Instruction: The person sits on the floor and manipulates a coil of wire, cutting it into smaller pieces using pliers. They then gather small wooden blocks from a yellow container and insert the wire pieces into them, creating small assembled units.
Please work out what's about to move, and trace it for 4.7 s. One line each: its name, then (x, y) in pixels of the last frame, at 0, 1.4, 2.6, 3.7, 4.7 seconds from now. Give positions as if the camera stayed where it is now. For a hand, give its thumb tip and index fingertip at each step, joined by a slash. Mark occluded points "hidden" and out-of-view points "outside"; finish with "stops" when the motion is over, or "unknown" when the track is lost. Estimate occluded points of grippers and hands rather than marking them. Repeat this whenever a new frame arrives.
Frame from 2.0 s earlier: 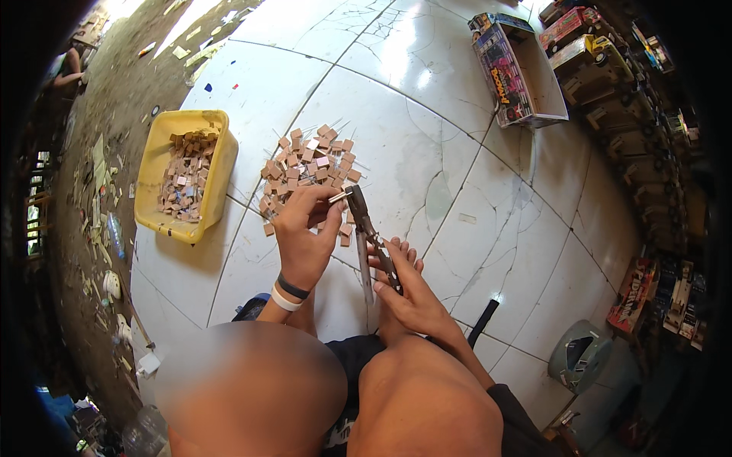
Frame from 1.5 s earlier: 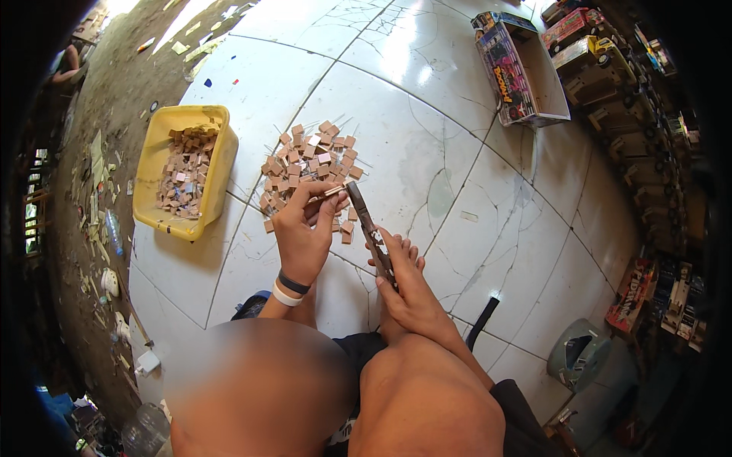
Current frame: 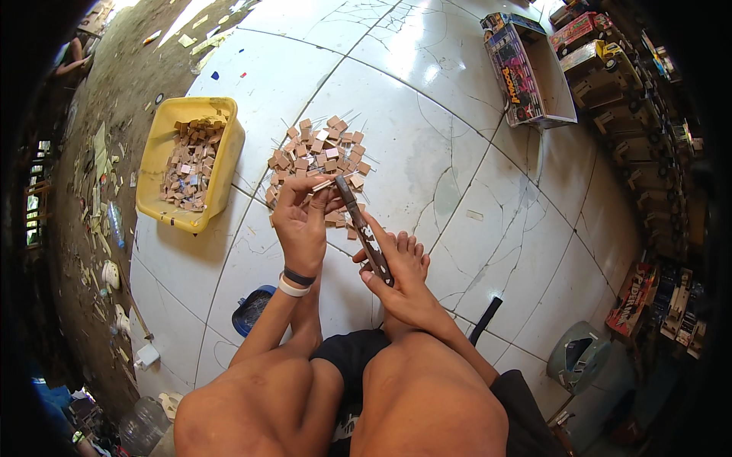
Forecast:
metal pliers: (361, 227) (368, 214) (357, 228) (355, 242) (364, 235)
small wooden block with wire: (323, 185) (288, 173) (301, 185) (300, 184) (330, 193)
left hand: (326, 188)/(322, 180) (291, 175)/(296, 173) (301, 185)/(306, 187) (314, 186)/(329, 179) (332, 201)/(337, 185)
right hand: (363, 279)/(365, 219) (374, 257)/(374, 205) (365, 272)/(363, 219) (361, 296)/(351, 245) (369, 286)/(367, 228)

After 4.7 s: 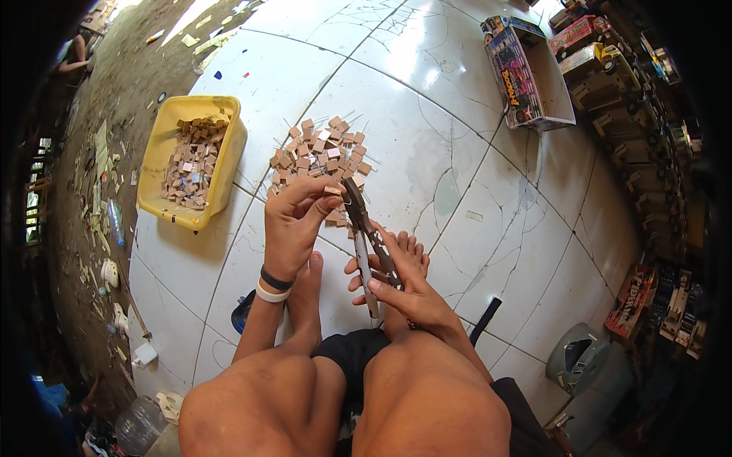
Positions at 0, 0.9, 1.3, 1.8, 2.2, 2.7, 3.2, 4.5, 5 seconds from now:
metal pliers: (365, 233) (433, 211) (451, 214) (432, 212) (396, 212) (381, 217) (374, 218) (376, 220) (363, 213)
small wooden block with wire: (332, 191) (379, 204) (399, 210) stops
small wooden block with wire: hidden hidden hidden hidden (325, 163) (343, 163) (348, 173) (349, 175) (334, 170)
left hand: (334, 198)/(338, 183) (384, 202)/(380, 203) (366, 190)/(360, 187) (329, 162)/(330, 154) (327, 160)/(328, 162) (342, 166)/(337, 156) (350, 175)/(344, 169) (349, 178)/(348, 170) (336, 171)/(337, 161)
right hand: (369, 283)/(368, 226) (415, 227)/(411, 222) (436, 224)/(430, 219) (415, 229)/(409, 222) (383, 240)/(377, 237) (369, 250)/(370, 243) (362, 257)/(374, 245) (366, 259)/(380, 226) (368, 252)/(370, 200)

